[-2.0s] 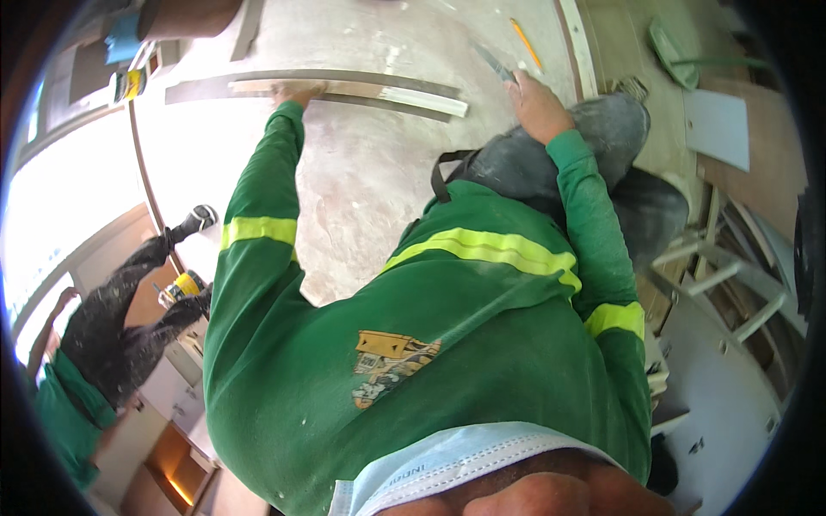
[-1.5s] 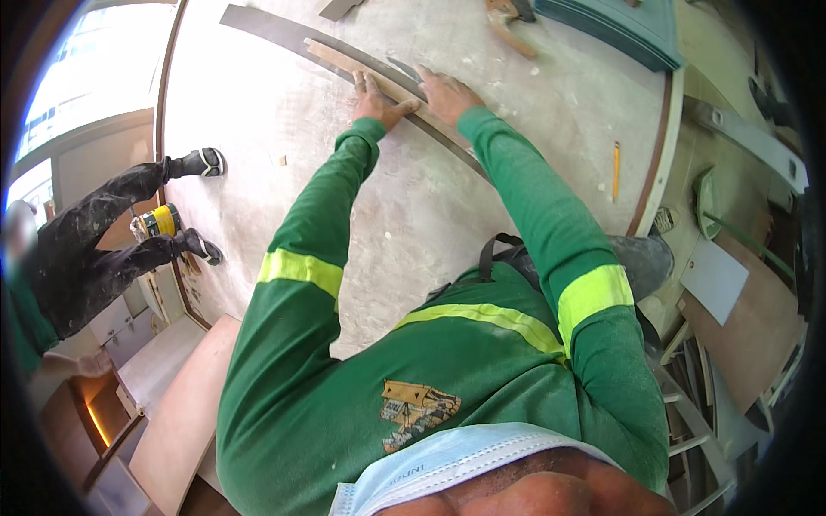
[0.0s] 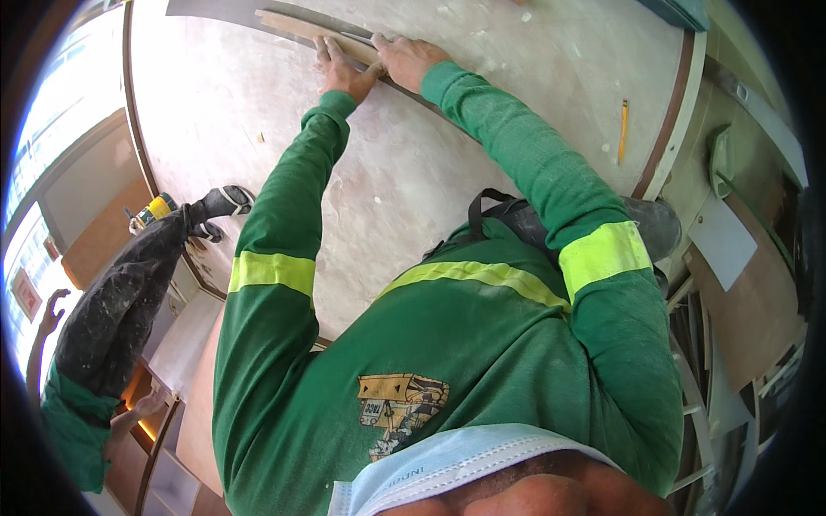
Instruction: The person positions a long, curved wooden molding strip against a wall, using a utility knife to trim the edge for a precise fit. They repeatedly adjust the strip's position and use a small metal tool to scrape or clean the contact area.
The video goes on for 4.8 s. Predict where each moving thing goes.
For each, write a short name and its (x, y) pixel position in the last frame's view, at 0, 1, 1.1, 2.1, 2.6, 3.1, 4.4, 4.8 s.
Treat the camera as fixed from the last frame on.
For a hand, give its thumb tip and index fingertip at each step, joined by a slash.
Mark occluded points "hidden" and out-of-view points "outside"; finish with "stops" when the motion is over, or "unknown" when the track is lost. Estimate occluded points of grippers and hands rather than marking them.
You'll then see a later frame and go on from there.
wooden straightedge with white end: (368, 57) (411, 74) (411, 75) (355, 52) (350, 57) (350, 56) (418, 79) (428, 82)
utility knife: (364, 36) (547, 165) (548, 167) (311, 16) (307, 19) (311, 22) (498, 120) (553, 168)
left hand: (384, 65)/(325, 35) (381, 58)/(319, 32) (381, 58)/(319, 32) (393, 69)/(338, 38) (394, 73)/(343, 41) (390, 73)/(341, 39) (384, 62)/(323, 36) (379, 58)/(320, 35)
right hand: (388, 54)/(384, 42) (557, 183)/(557, 160) (560, 185)/(560, 162) (329, 30)/(336, 13) (324, 25)/(327, 9) (327, 38)/(335, 22) (513, 136)/(520, 131) (568, 182)/(573, 175)

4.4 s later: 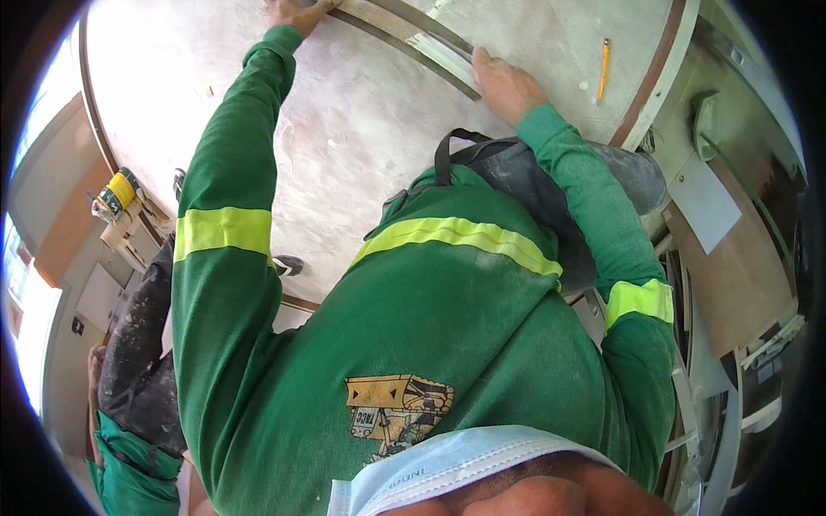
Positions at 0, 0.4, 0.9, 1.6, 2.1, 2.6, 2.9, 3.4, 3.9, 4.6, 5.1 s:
wooden straightedge with white end: (374, 17) (376, 19) (311, 3) outside outside outside (337, 7) (378, 25) (390, 31) (401, 34) (402, 37)
utility knife: (461, 53) (518, 105) outside hidden hidden hidden hidden hidden hidden hidden (508, 104)
right hand: (478, 69)/(487, 65) (541, 120)/(546, 112) outside outside outside outside outside (420, 21)/(424, 16) (449, 46)/(452, 38) (491, 77)/(495, 71) (522, 108)/(530, 102)

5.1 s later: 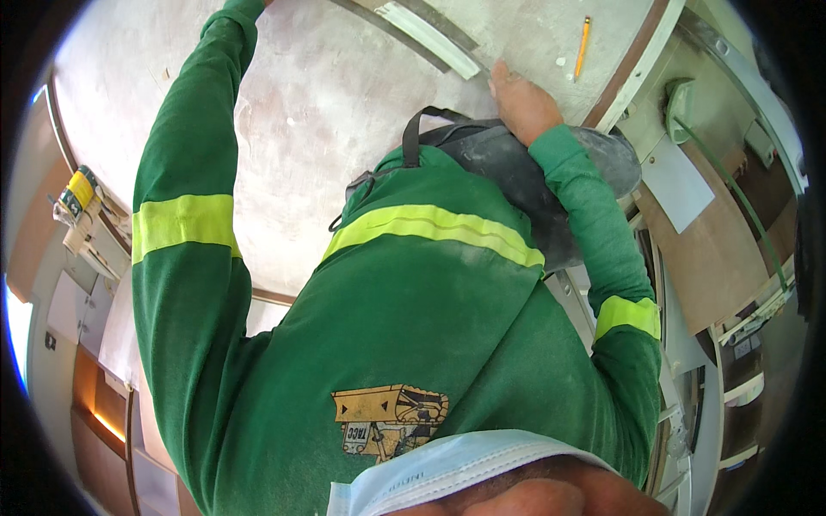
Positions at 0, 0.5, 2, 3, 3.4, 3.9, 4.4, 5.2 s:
wide gray-brown laminate strip: (368, 14) (368, 14) outside (398, 4) (397, 9) (412, 15) (403, 11) (394, 6)
wooden straightedge with white end: (374, 5) outside (241, 71) stops
utility knife: (488, 75) (514, 72) (554, 53) stops
left hand: outside outside (510, 106)/(517, 105) (516, 146)/(525, 147) (513, 172)/(516, 166) (515, 186)/(527, 171) (497, 145)/(510, 143) (486, 119)/(499, 115)
right hand: (496, 83)/(505, 78) (525, 94)/(536, 89) (538, 111)/(531, 108) (543, 149)/(531, 151) (537, 164)/(526, 168) (541, 175)/(535, 181) (536, 163)/(530, 162) (514, 132)/(505, 126)

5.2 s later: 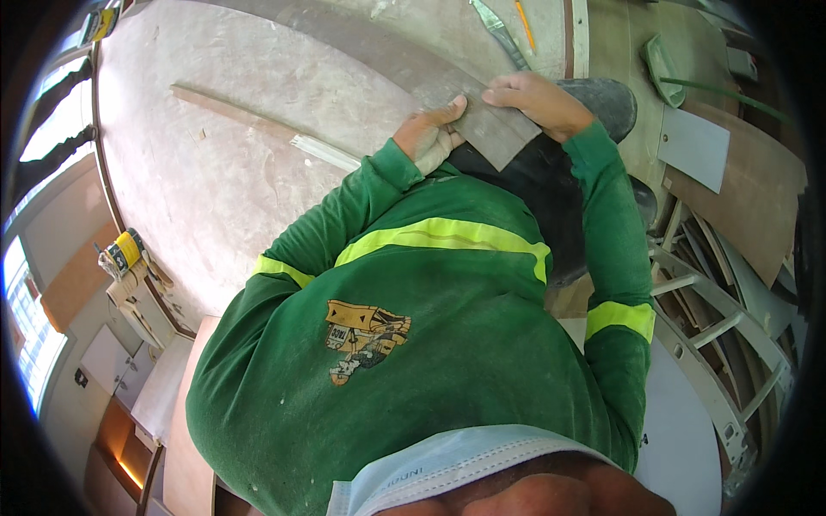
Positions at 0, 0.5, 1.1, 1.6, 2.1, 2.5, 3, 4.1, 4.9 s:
wide gray-brown laminate strip: (361, 39) (357, 38) (365, 40) (366, 45) (379, 49) (381, 49) (390, 60) (394, 61) (427, 78)
left hand: (458, 96)/(474, 98) (457, 96)/(473, 97) (438, 84)/(456, 85) (424, 76)/(439, 75) (423, 78)/(443, 78) (411, 68)/(431, 68) (414, 75)/(432, 75) (413, 72)/(433, 72) (437, 81)/(453, 79)
right hand: (485, 96)/(482, 103) (474, 86)/(471, 97) (454, 73)/(452, 82) (452, 74)/(454, 84) (444, 71)/(442, 84) (440, 66)/(442, 72) (436, 70)/(435, 79) (432, 63)/(433, 75) (457, 69)/(453, 81)

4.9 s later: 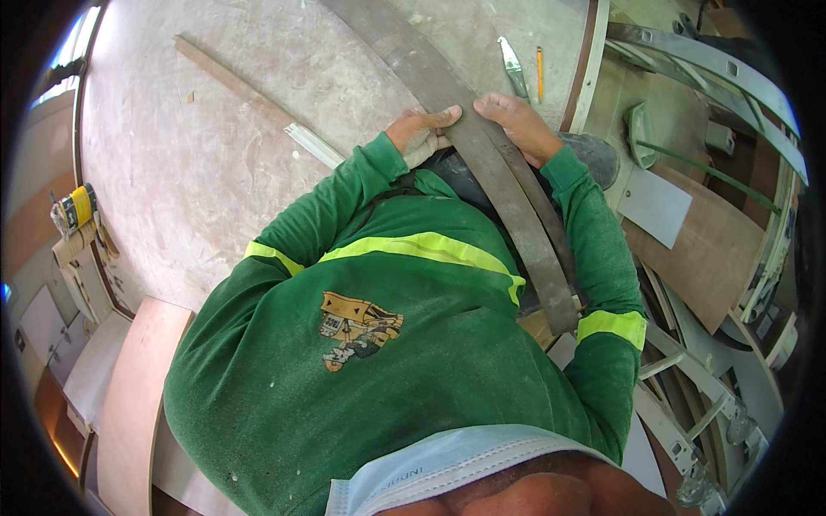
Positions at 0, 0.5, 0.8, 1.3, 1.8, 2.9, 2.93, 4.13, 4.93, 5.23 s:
wide gray-brown laminate strip: (445, 101) (450, 108) (455, 116) (461, 120) (463, 125) (466, 130) (466, 130) (423, 84) (446, 86) (524, 134)
narrow laminate offcut: hidden hidden hidden hidden hidden hidden hidden (504, 24) (527, 56) (527, 56)
left hand: (456, 106)/(467, 108) (441, 95)/(457, 102) (431, 83)/(447, 90) (438, 85)/(452, 91) (441, 88)/(451, 89) (438, 81)/(453, 83) (438, 81)/(453, 83) (333, 48)/(335, 40) (344, 67)/(366, 70) (376, 79)/(391, 86)
right hand: (478, 101)/(467, 110) (466, 94)/(457, 104) (468, 98)/(461, 108) (468, 92)/(462, 103) (463, 85)/(455, 90) (461, 80)/(453, 88) (461, 80)/(454, 88) (530, 74)/(539, 60) (592, 188)/(595, 174) (613, 272)/(611, 255)

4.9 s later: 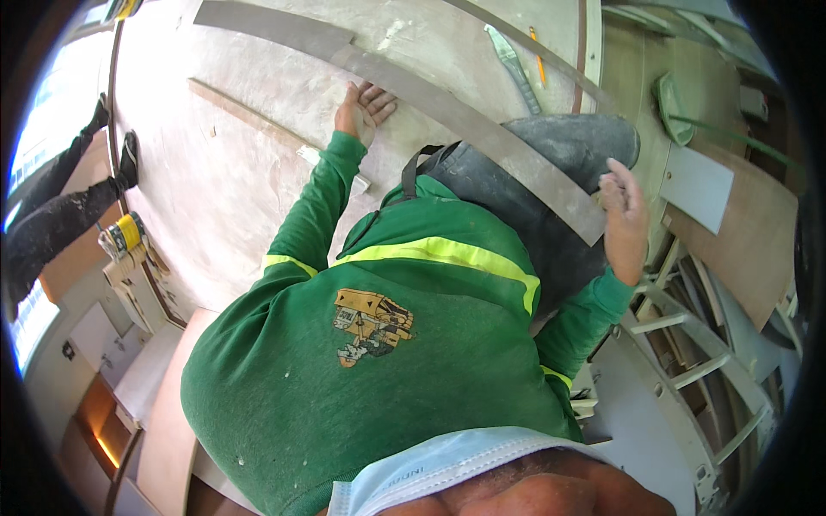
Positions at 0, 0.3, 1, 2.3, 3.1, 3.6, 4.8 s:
wide gray-brown laminate strip: (419, 93) (513, 129) (536, 189) stops
pink plastic bag: hidden hidden (418, 357) (424, 351) (437, 335) (423, 357) hidden
small metal tool with wooden handle: hidden hidden hidden hidden hidden (428, 367) (462, 155)
left hand: (349, 82)/(373, 81) (381, 90)/(400, 93) outside outside (446, 15)/(431, 17) (408, 65)/(396, 72) (335, 84)/(349, 85)
right hand: (607, 180)/(612, 163) (639, 274)/(638, 254) (471, 407)/(465, 403) (424, 340)/(425, 337) (439, 329)/(439, 345) (425, 364)/(424, 363) (480, 188)/(485, 172)

